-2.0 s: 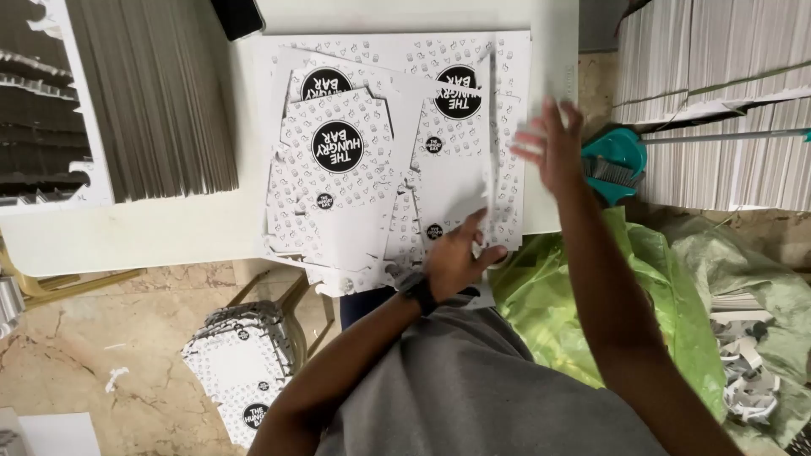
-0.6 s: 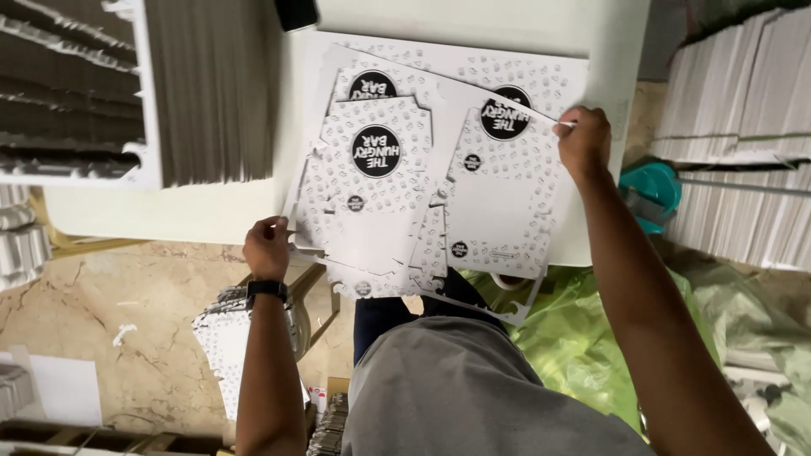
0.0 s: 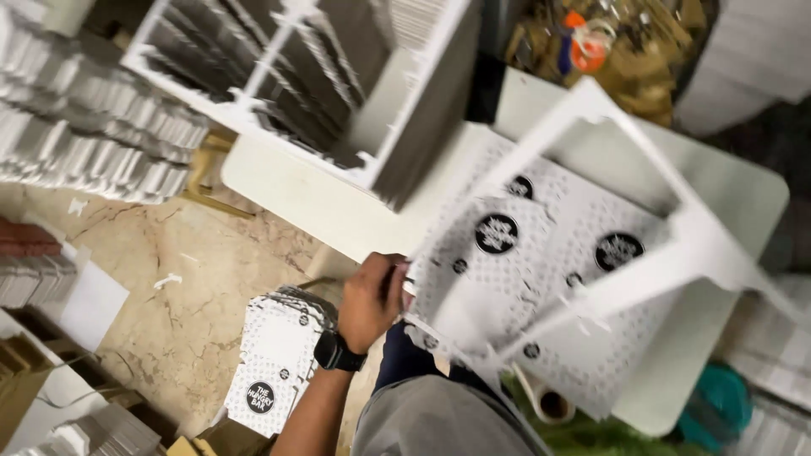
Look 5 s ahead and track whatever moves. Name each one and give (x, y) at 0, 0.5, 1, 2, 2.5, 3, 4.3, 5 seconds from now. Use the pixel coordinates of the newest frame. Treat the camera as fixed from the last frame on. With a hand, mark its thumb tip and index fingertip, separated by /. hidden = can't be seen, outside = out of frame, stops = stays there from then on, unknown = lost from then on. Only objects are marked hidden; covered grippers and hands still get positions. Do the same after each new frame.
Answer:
white cut-out cardboard waste frame: (570, 241) (454, 82) (390, 51) (396, 80) (393, 79) (388, 69) (399, 80) (376, 80)
left hand: (402, 262)/(403, 259) (49, 57)/(50, 57) (66, 9)/(67, 11) (108, 21)/(110, 23) (95, 2)/(98, 5) outside (134, 35)/(134, 42) (146, 35)/outside

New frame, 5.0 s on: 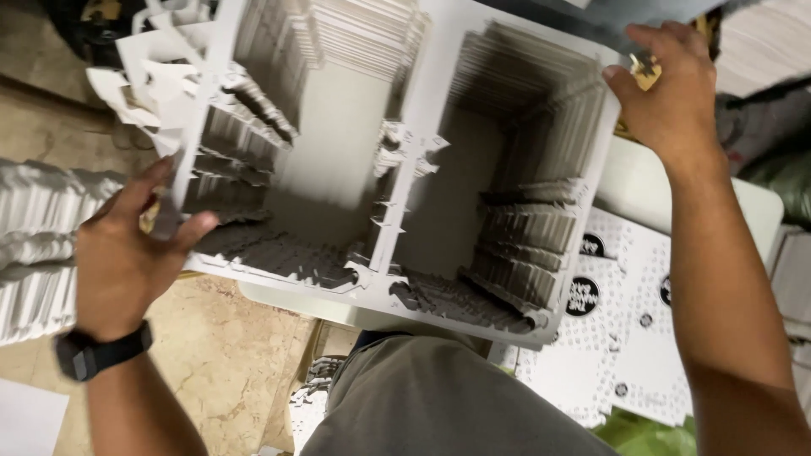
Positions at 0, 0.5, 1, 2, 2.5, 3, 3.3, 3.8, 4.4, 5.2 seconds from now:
white cut-out cardboard waste frame: (412, 139) (403, 136) (417, 134) (418, 125) (410, 127) (367, 148) stops
bunch of die-cut Hungry Bar box blanks: (573, 345) (573, 345) (573, 345) (573, 345) (573, 345) (565, 338) (592, 348) outside outside (340, 452)
left hand: (211, 224)/(170, 162) (182, 270)/(194, 218) (155, 263)/(188, 214) (198, 270)/(207, 207) (184, 260)/(201, 212) (240, 330)/(242, 318) (398, 344)/(389, 333) (573, 441)/(510, 374) outside outside/(449, 451)
right hand: (605, 76)/(623, 38) (553, 223)/(559, 182) (550, 219)/(559, 172) (543, 220)/(560, 181) (552, 239)/(575, 166) (584, 405)/(558, 407) (629, 414)/(613, 413) outside outside (667, 412)/(693, 407)

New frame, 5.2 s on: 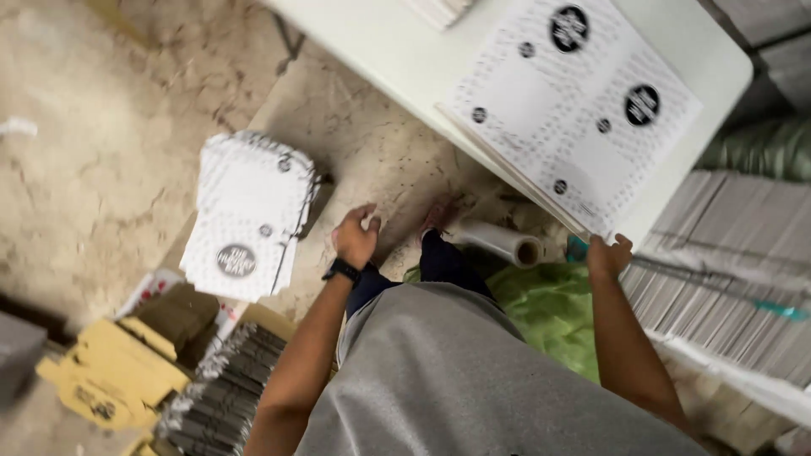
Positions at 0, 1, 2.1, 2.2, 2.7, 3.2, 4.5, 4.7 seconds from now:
bunch of printed Hungry Bar sheets: (570, 111) (636, 83) (668, 48) (668, 50) outside (762, 30) outside (731, 50)
left hand: (375, 216)/(373, 207) (442, 110)/(430, 95) (514, 60)/(474, 65) (510, 63)/(478, 49) (591, 15)/(561, 21) (554, 30)/(540, 24) outside (552, 17)/outside
right hand: (594, 234)/(619, 235) (604, 214)/(610, 226) (639, 190)/(627, 194) (641, 190)/(637, 190) (708, 148)/(700, 169) (702, 184)/(714, 181) (732, 197)/(741, 209) (683, 186)/(700, 188)

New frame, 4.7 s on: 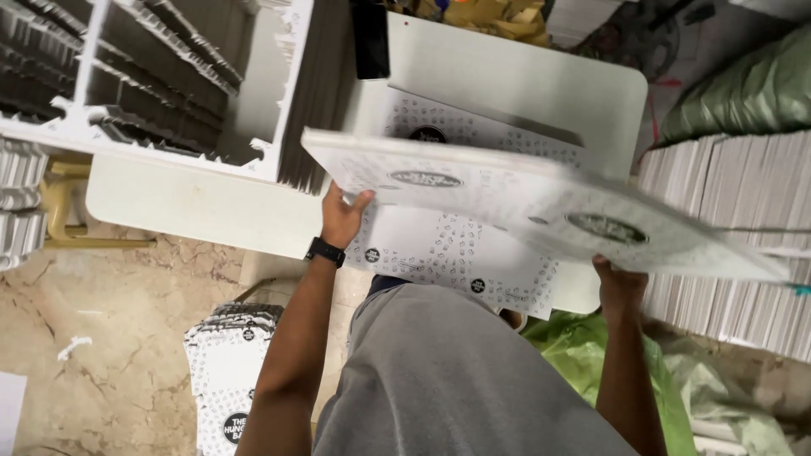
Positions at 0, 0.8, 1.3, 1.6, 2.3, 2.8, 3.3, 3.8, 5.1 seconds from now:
bunch of printed Hungry Bar sheets: (507, 209) (454, 209) (452, 232) (453, 230) (449, 223) (448, 221) (446, 213) stops
left hand: (375, 191)/(356, 170) (389, 274)/(385, 274) (455, 303)/(446, 305) (452, 302)/(446, 310) (451, 304)/(445, 312) (449, 303)/(444, 314) (484, 328)/(521, 292) (466, 324)/(516, 287) (476, 335)/(512, 289)
right hand: (596, 256)/(621, 246) (535, 252)/(539, 261) (473, 310)/(483, 260) (459, 308)/(461, 247) (459, 301)/(460, 242) (468, 290)/(456, 241) (500, 331)/(471, 330) (491, 334)/(461, 346) (488, 337)/(464, 348)

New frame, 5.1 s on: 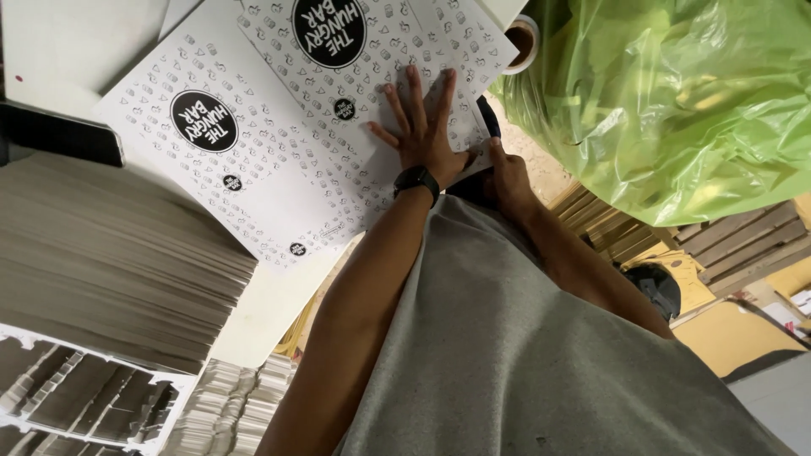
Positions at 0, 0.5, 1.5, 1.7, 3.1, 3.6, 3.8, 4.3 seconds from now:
bunch of printed Hungry Bar sheets: (302, 137) (302, 137) (299, 129) (298, 113) (289, 109) (279, 106) (273, 111) (292, 121)
left hand: (483, 149)/(448, 76) (472, 144)/(447, 73) (449, 143)/(435, 76) (399, 119)/(370, 82) (426, 34)/outside (426, 33)/outside (304, 24)/outside (233, 16)/outside
right hand: (494, 137)/(486, 177) (467, 140)/(480, 173) (437, 18)/outside outside outside/(414, 2) outside outside outside

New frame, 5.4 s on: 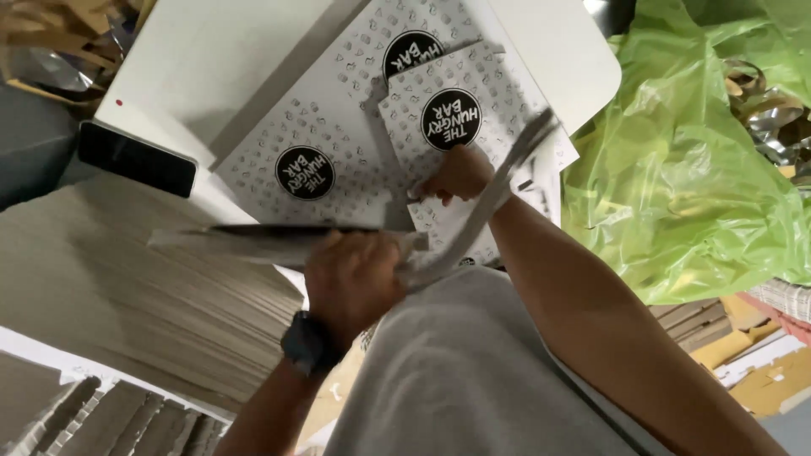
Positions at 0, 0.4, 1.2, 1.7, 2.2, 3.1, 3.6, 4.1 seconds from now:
bunch of printed Hungry Bar sheets: (355, 243) (371, 203) (384, 196) (409, 206) (418, 206) (424, 206) (416, 194) (419, 208)
bunch of die-cut Hungry Bar box blanks: (463, 152) (464, 169) (463, 177) (483, 183) (493, 178) (492, 168) (491, 184) (493, 176)
left hand: (389, 244)/(389, 269) (393, 129)/(373, 110) (389, 272)/(389, 280) (442, 274)/(434, 268) (442, 274)/(452, 279) (455, 275)/(450, 279) (487, 248)/(479, 259) (457, 269)/(468, 264)
right hand: (429, 181)/(439, 176) (434, 185)/(442, 178) (427, 247)/(453, 245) (451, 271)/(471, 262) (466, 259)/(480, 248) (477, 250)/(489, 245) (479, 266)/(502, 263) (482, 270)/(506, 258)

